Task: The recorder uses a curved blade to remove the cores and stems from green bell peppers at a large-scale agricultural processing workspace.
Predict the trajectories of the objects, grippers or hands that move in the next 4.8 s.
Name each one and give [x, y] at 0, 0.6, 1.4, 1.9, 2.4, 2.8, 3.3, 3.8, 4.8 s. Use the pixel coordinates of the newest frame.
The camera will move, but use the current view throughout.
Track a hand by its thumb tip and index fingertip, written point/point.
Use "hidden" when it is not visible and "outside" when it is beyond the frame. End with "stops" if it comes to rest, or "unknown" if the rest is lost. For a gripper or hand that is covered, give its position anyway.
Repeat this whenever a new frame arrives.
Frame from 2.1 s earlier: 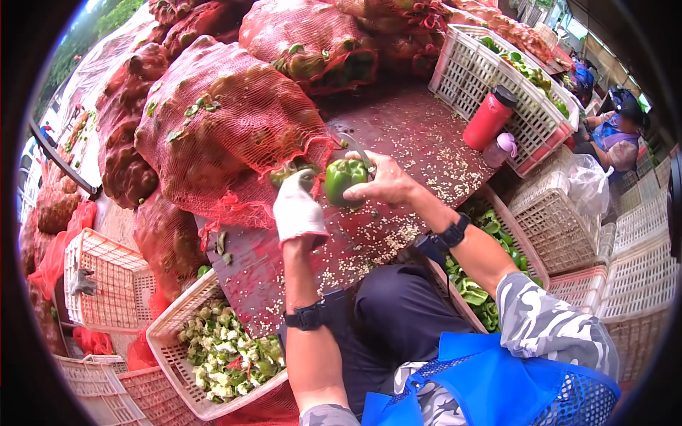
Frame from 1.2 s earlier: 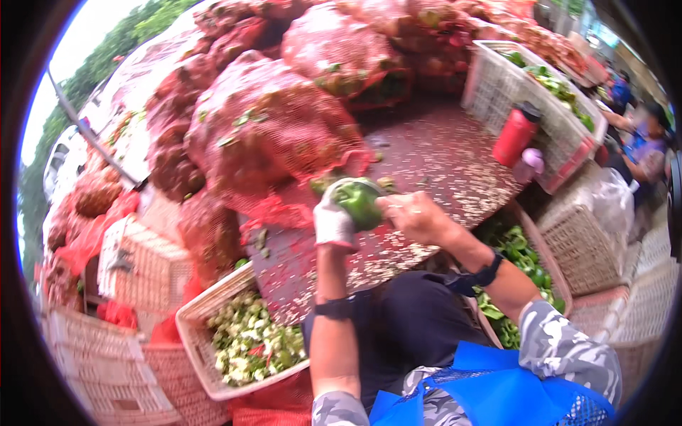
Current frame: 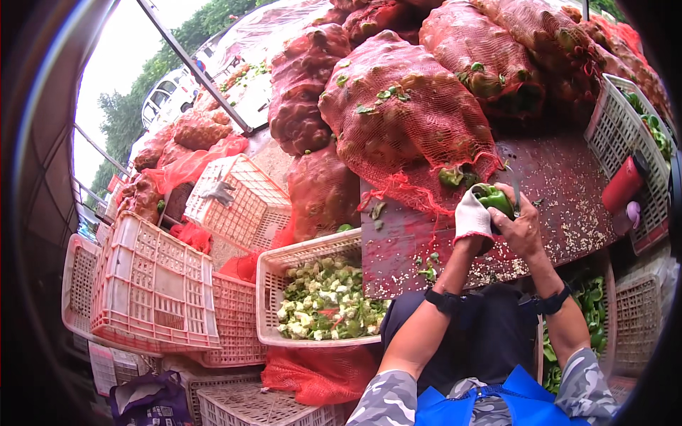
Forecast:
curved knife: [516, 190] [527, 179] hidden hidden hidden hidden [471, 186] [474, 181] [495, 151]
green bell pepper: [493, 204] [489, 207] [476, 212] [483, 215] [480, 212] [480, 209] [479, 204] [473, 204] [469, 203]
left hand: [486, 199]/[487, 188] [483, 199]/[474, 193] [474, 195]/[479, 195] [469, 188]/[485, 191] [467, 186]/[479, 192] [466, 184]/[483, 185] [459, 184]/[473, 182] [453, 178]/[473, 180] [439, 185]/[451, 186]
right hand: [494, 212]/[499, 185] [506, 207]/[500, 192] [498, 216]/[500, 183] [496, 222]/[488, 197] [491, 218]/[483, 195] [487, 214]/[482, 197] [482, 212]/[477, 196] [482, 207]/[477, 194] [483, 181]/[483, 167]

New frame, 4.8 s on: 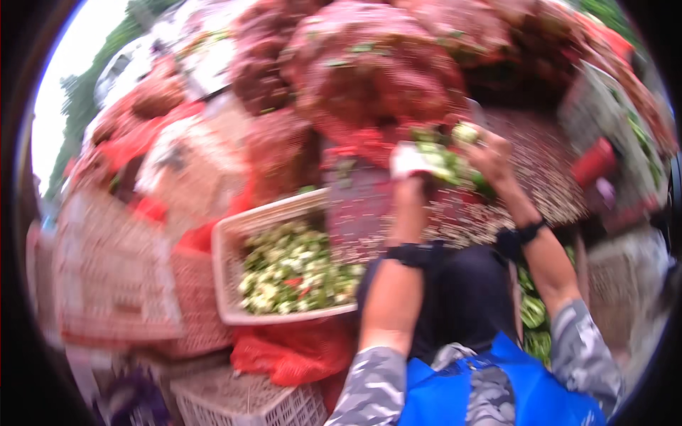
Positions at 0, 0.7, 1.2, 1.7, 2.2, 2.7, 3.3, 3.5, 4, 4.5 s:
curved knife: [476, 113] [555, 166] [597, 206] [565, 222] [442, 147] [471, 148] hidden hidden hidden [450, 112]
green bell pepper: [443, 165] [418, 161] [516, 201] hidden hidden hidden hidden hidden hidden hidden
green bell pepper: hidden hidden hidden hidden hidden hidden hidden hidden [424, 107] [437, 132]
pale pepper core: [465, 134] [400, 220] [400, 220] [400, 220] [379, 226] [354, 233] hidden hidden hidden hidden
small green pepper scrap: hidden hidden hidden hidden [451, 164] [475, 166] [342, 233] hidden hidden hidden
left hand: [412, 145]/[425, 146] [397, 137]/[415, 136] [508, 159]/[519, 168] [500, 179]/[509, 174] [417, 222]/[412, 223] [352, 235]/[359, 223] [244, 226]/[243, 211] [333, 167]/[338, 151] [393, 170]/[394, 161] [393, 150]/[394, 150]
right hand: [462, 142]/[462, 128] [478, 193]/[485, 161] [580, 234]/[585, 213] [564, 237]/[571, 227] [446, 171]/[451, 152] [475, 173]/[477, 162] [373, 217]/[363, 187] [443, 155]/[439, 150] [427, 116]/[434, 94] [436, 148]/[441, 122]

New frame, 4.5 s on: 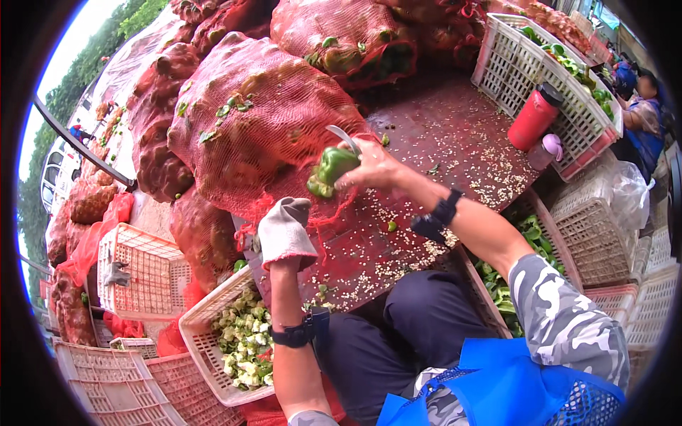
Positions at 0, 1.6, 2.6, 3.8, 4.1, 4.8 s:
curved knife: [344, 138] [375, 186] [389, 171] hidden hidden [359, 185]
green bell pepper: [338, 166] [364, 204] [367, 203] [359, 211] [359, 198] [364, 209]
left hand: [297, 206]/[300, 203] [319, 187]/[337, 175] [366, 210]/[364, 198] [339, 187]/[360, 188] [349, 183]/[361, 184] [362, 195]/[363, 195]
right hand: [340, 186]/[339, 151] [371, 215]/[364, 180] [373, 213]/[364, 194] [370, 214]/[361, 198] [368, 203]/[364, 194] [374, 212]/[370, 203]

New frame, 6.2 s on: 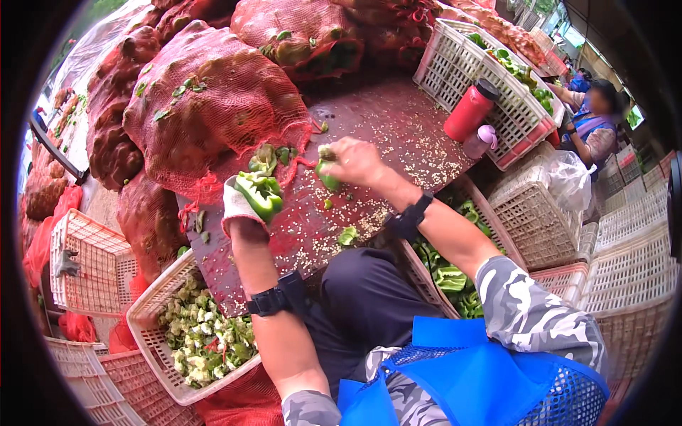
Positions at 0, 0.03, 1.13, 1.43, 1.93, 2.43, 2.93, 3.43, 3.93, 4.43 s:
curved knife: hidden hidden [468, 195] [379, 166] [390, 162] [401, 159] hidden hidden hidden hidden
green bell pepper: [259, 195] [259, 195] [461, 233] hidden hidden hidden hidden hidden hidden hidden
pale pepper core: [325, 151] [324, 148] [330, 150] [330, 150] [330, 150] [330, 150] [294, 176] hidden hidden hidden
left hand: [238, 170]/[256, 170] [237, 171]/[253, 171] [259, 166]/[286, 156] [204, 190]/[228, 172] [198, 192]/[225, 173] [205, 187]/[233, 169] [175, 206]/[206, 179] [184, 198]/[197, 187] [192, 197]/[212, 184] [201, 192]/[221, 184]
right hand: [328, 169]/[336, 144] [320, 179]/[329, 153] [471, 227]/[470, 204] [379, 183]/[381, 167] [276, 164]/[276, 147] [405, 193]/[411, 174] [293, 188]/[293, 179] [287, 158]/[278, 155] [226, 136]/[233, 112] [259, 148]/[256, 133]

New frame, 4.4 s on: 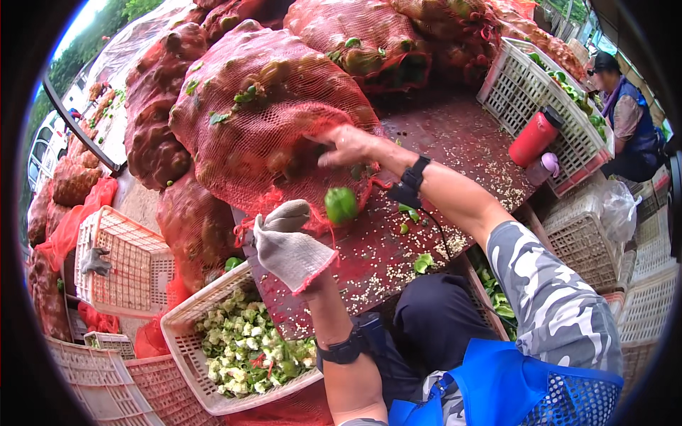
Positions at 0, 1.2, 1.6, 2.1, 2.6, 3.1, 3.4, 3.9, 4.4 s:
curved knife: hidden hidden hidden hidden hidden hidden hidden [272, 86] [283, 105]
green bell pepper: [341, 204] [386, 269] stops
green bell pepper: hidden [315, 150] [315, 150] [318, 186] [338, 241] stops
green bell pepper: hidden hidden hidden [306, 154] [294, 168] stops
green bell pepper: hidden hidden hidden hidden hidden hidden hidden [295, 135] [327, 149]
left hand: [270, 216]/[293, 208] [266, 216]/[306, 210] [273, 216]/[304, 210] [301, 209]/[307, 199] [298, 211]/[299, 201] [279, 212]/[318, 209] [307, 210]/[307, 198] [309, 211]/[312, 202] [290, 209]/[323, 210]
right hand: [323, 164]/[317, 148] [314, 126]/[320, 117] [321, 121]/[316, 110] [337, 150]/[329, 134] [304, 118]/[304, 105] [273, 109]/[284, 78] [300, 124]/[302, 104] [271, 114]/[283, 98] [287, 143]/[284, 125]

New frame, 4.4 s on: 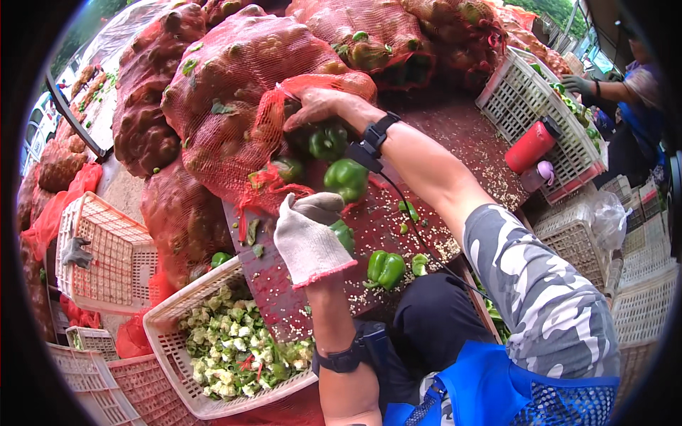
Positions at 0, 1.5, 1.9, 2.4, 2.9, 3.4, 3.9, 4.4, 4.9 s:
curved knife: [287, 93] [366, 189] [414, 159] [417, 152] [411, 171] [408, 189] [407, 190] hidden hidden
green bell pepper: [345, 179] [375, 206] [390, 196] [399, 191] [355, 199] [364, 202] [368, 205] [327, 197] [370, 202]
green bell pepper: [328, 142] hidden hidden hidden [443, 185] stops
red mesh sack of peppers: [259, 103] [279, 99] stops
left hand: [291, 202]/[326, 205] [290, 192]/[320, 193] [362, 199]/[369, 177] [405, 194]/[393, 173] [321, 183]/[334, 173] [347, 196]/[338, 176] [351, 196]/[344, 176] [297, 181]/[303, 167] [332, 179]/[345, 172]
right hand: [288, 132]/[285, 114] [397, 206]/[358, 183] [399, 184]/[394, 191] [401, 175]/[415, 202] [408, 174]/[392, 211] [391, 195]/[388, 243] [384, 197]/[391, 245] [372, 248]/[384, 254] [390, 205]/[378, 170]

